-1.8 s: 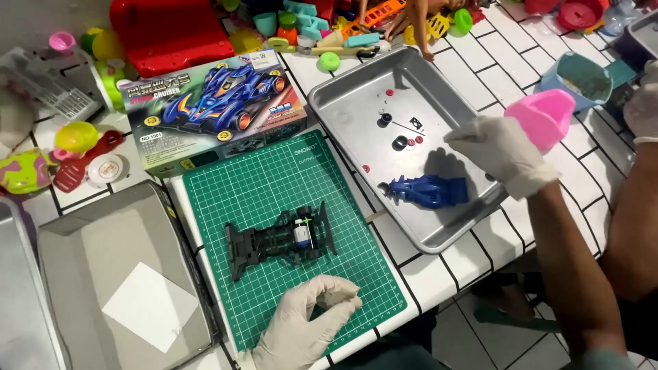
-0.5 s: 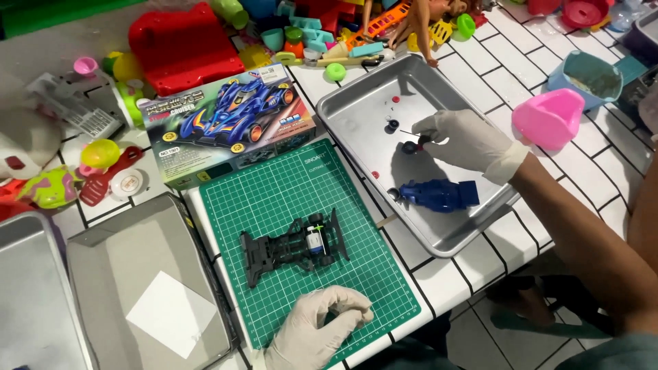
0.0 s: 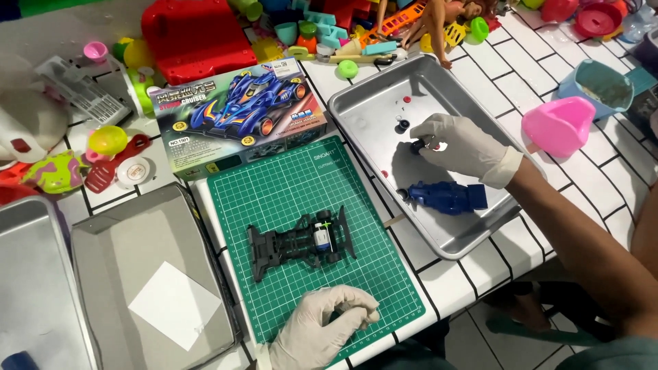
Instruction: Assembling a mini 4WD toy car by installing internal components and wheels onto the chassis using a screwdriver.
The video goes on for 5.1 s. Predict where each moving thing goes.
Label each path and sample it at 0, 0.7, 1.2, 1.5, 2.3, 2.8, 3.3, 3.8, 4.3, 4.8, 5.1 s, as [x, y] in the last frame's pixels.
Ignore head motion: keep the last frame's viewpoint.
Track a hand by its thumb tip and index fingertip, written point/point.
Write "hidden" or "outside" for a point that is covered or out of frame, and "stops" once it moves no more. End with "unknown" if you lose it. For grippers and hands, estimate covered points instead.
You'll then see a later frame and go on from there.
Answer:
small black wheel: [416, 146] [413, 144] [411, 144] [409, 151] [308, 293] [303, 289] [314, 294] [396, 237] [455, 151] [412, 172] [416, 167]
left hand: [366, 309]/[377, 306] [362, 314]/[375, 310] [365, 313]/[377, 311] [364, 308]/[372, 294] [343, 308]/[338, 302] [337, 297]/[336, 283] [336, 295]/[326, 255] [339, 305]/[344, 271] [344, 302]/[349, 272] stops
right hand: [425, 150]/[411, 138] [420, 148]/[410, 139] [417, 148]/[411, 140] [418, 165]/[412, 140] [344, 292]/[330, 280] [385, 255]/[383, 272] [340, 297]/[323, 277] [409, 245]/[411, 224] [461, 169]/[443, 136] [408, 180]/[391, 172] [431, 184]/[392, 152]

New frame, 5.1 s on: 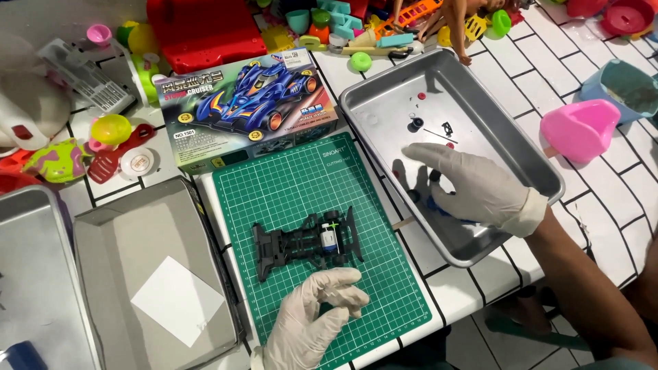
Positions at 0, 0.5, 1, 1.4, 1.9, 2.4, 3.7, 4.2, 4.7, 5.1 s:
small black wheel: [435, 176] [495, 137] stops
small black wheel: [415, 124] [415, 124] [414, 136] [337, 288] [327, 282] [333, 280] [420, 225] [491, 150] [401, 234] [338, 293]
left hand: [347, 306]/[355, 276] [346, 308]/[358, 277] [348, 306]/[358, 284] [339, 291]/[329, 263] [334, 293]/[321, 269] [335, 292]/[319, 274] [324, 289]/[321, 261] [324, 285]/[321, 261] [362, 317]/[353, 274] [349, 302]/[334, 284]
right hand: [443, 187]/[404, 152] [430, 150]/[424, 139] [414, 145]/[405, 127] [343, 295]/[330, 278] [336, 287]/[325, 272] [341, 287]/[328, 267] [408, 236]/[411, 211] [473, 149]/[475, 140] [386, 296]/[388, 280] [405, 249]/[396, 235]

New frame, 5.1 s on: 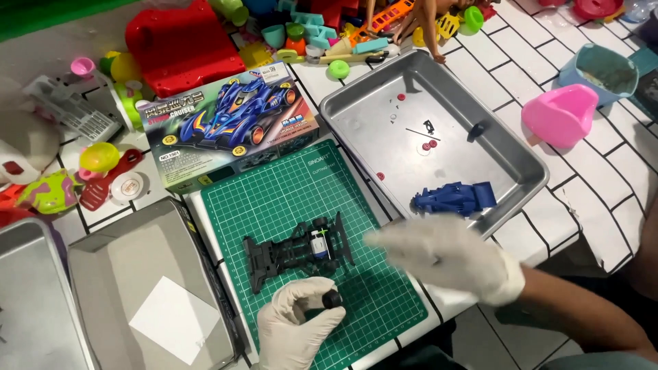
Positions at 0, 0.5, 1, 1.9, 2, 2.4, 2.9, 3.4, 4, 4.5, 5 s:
black toy car chassis: [297, 253] [297, 253] [297, 253] [297, 253] [297, 253] [297, 253] [297, 253] [294, 266] [288, 284] [298, 293] [293, 296]
small black wheel: [332, 299] [336, 300] [293, 265] [298, 280] [303, 280] [315, 286] [321, 264] [345, 215] [341, 245] [341, 250] [337, 250]
thin metal axle rod: [423, 135] [416, 131] [316, 267] [314, 285] [318, 284] [316, 289] [312, 297] [316, 215] [311, 250] [309, 257] [314, 257]
left hand: [344, 307]/[326, 291] [344, 308]/[337, 288] [302, 280]/[291, 247] [308, 291]/[296, 281] [313, 291]/[295, 288] [316, 295]/[302, 288] [297, 284]/[263, 243] [278, 276]/[262, 267] [265, 268]/[254, 254] [277, 275]/[267, 261] [276, 272]/[280, 263]
right hand: [389, 250]/[373, 238] [427, 133]/[425, 145] [338, 267]/[322, 263] [333, 279]/[316, 273] [336, 279]/[319, 272] [330, 291]/[330, 283] [325, 272]/[323, 262] [342, 227]/[333, 196] [335, 252]/[328, 243] [331, 256]/[332, 253] [341, 250]/[330, 248]

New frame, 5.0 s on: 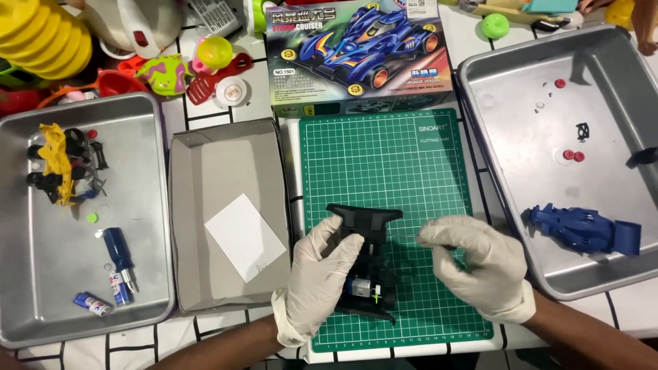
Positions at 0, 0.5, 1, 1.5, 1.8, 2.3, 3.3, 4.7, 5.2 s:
black toy car chassis: [365, 263] [381, 266] [379, 275] [375, 271] [377, 271] [370, 276] [383, 262] [423, 261] [426, 262]
small black wheel: [437, 239] [431, 237] [418, 254] [414, 242] [415, 243] [406, 246] [398, 247] [399, 240] [405, 243]
thin metal axle rod: [407, 237] [412, 239] [400, 242] [390, 244] [400, 245] hidden hidden hidden hidden
left hand: [361, 235]/[365, 227] [381, 254]/[372, 241] [377, 252]/[350, 268] [377, 255]/[355, 258] [376, 254]/[349, 264] [373, 257]/[348, 268] [364, 277]/[357, 270] [392, 287]/[386, 276] [395, 293]/[383, 288]
right hand: [437, 239]/[432, 235] [421, 251]/[425, 224] [412, 263]/[428, 251] [417, 253]/[425, 224] [419, 257]/[421, 234] [406, 254]/[411, 257] [415, 254]/[422, 236] [428, 249]/[406, 233] [428, 255]/[427, 243]

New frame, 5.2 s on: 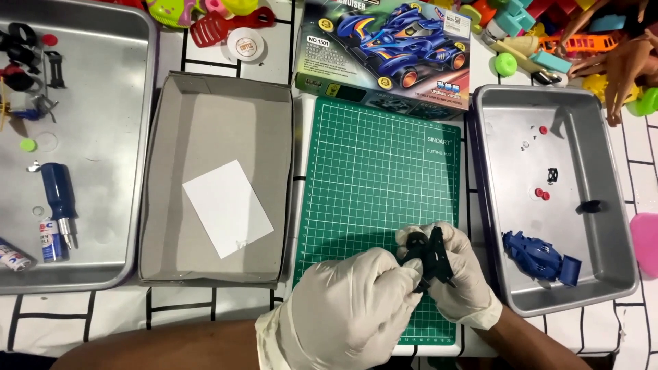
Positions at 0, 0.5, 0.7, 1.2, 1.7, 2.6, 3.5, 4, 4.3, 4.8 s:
black toy car chassis: [432, 263] [432, 259] [426, 259] [415, 280] [410, 281] [409, 270] [408, 266] [401, 273] [395, 271] [405, 249]
small black wheel: [588, 207] [588, 207] [588, 207] [588, 207] [588, 207] [588, 207] [588, 207] [596, 194] [442, 249] [414, 225]
small black wheel: [416, 242] [423, 237] [425, 238] hidden hidden hidden [402, 217] [383, 224] [372, 242] [372, 229]
left hand: [411, 288]/[397, 281] [405, 275]/[397, 280] [398, 277]/[398, 270] [426, 307]/[418, 224] [431, 294]/[441, 219] [429, 274]/[437, 223] [417, 270]/[405, 208] [427, 261]/[394, 236] [426, 256]/[402, 222] [410, 226]/[404, 207]
right hand: [431, 257]/[427, 246] [445, 263]/[440, 244] [438, 260]/[438, 245] [429, 251]/[418, 245] [413, 248]/[396, 252] [415, 240]/[394, 238] [561, 217]/[556, 196] [608, 192]/[595, 210] [437, 267]/[448, 242] [419, 234]/[427, 219]

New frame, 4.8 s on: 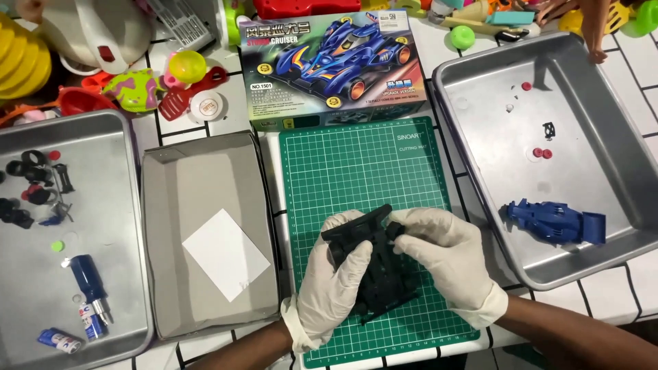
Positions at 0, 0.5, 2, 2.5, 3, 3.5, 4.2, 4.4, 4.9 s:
black toy car chassis: [374, 264] [381, 258] [381, 233] [380, 237] [412, 229] [416, 232] [389, 241] [382, 241] [381, 239]
blue toy car body shell: [555, 222] [555, 222] [555, 222] [555, 222] [555, 222] [563, 214] [426, 239] [420, 233] [416, 235]
small black wheel: [395, 230] [390, 222] [391, 202] [385, 210] [381, 216] [376, 222] [374, 216] stops
small black wheel: [337, 252] [341, 251] hidden hidden hidden [394, 266] [381, 263] stops
left hand: [368, 243]/[370, 220] [367, 240]/[372, 217] [378, 251]/[360, 248] [363, 244]/[356, 257] [350, 243]/[370, 232] [406, 270]/[360, 209] [388, 271]/[359, 199] [390, 273]/[357, 200] [381, 268]/[386, 213]
right hand: [399, 240]/[402, 223] [395, 234]/[393, 216] [376, 262]/[393, 177] [373, 258]/[380, 195] [439, 277]/[504, 175] [569, 240]/[571, 190] [445, 263]/[419, 222] [440, 249]/[410, 215] [424, 256]/[404, 216]

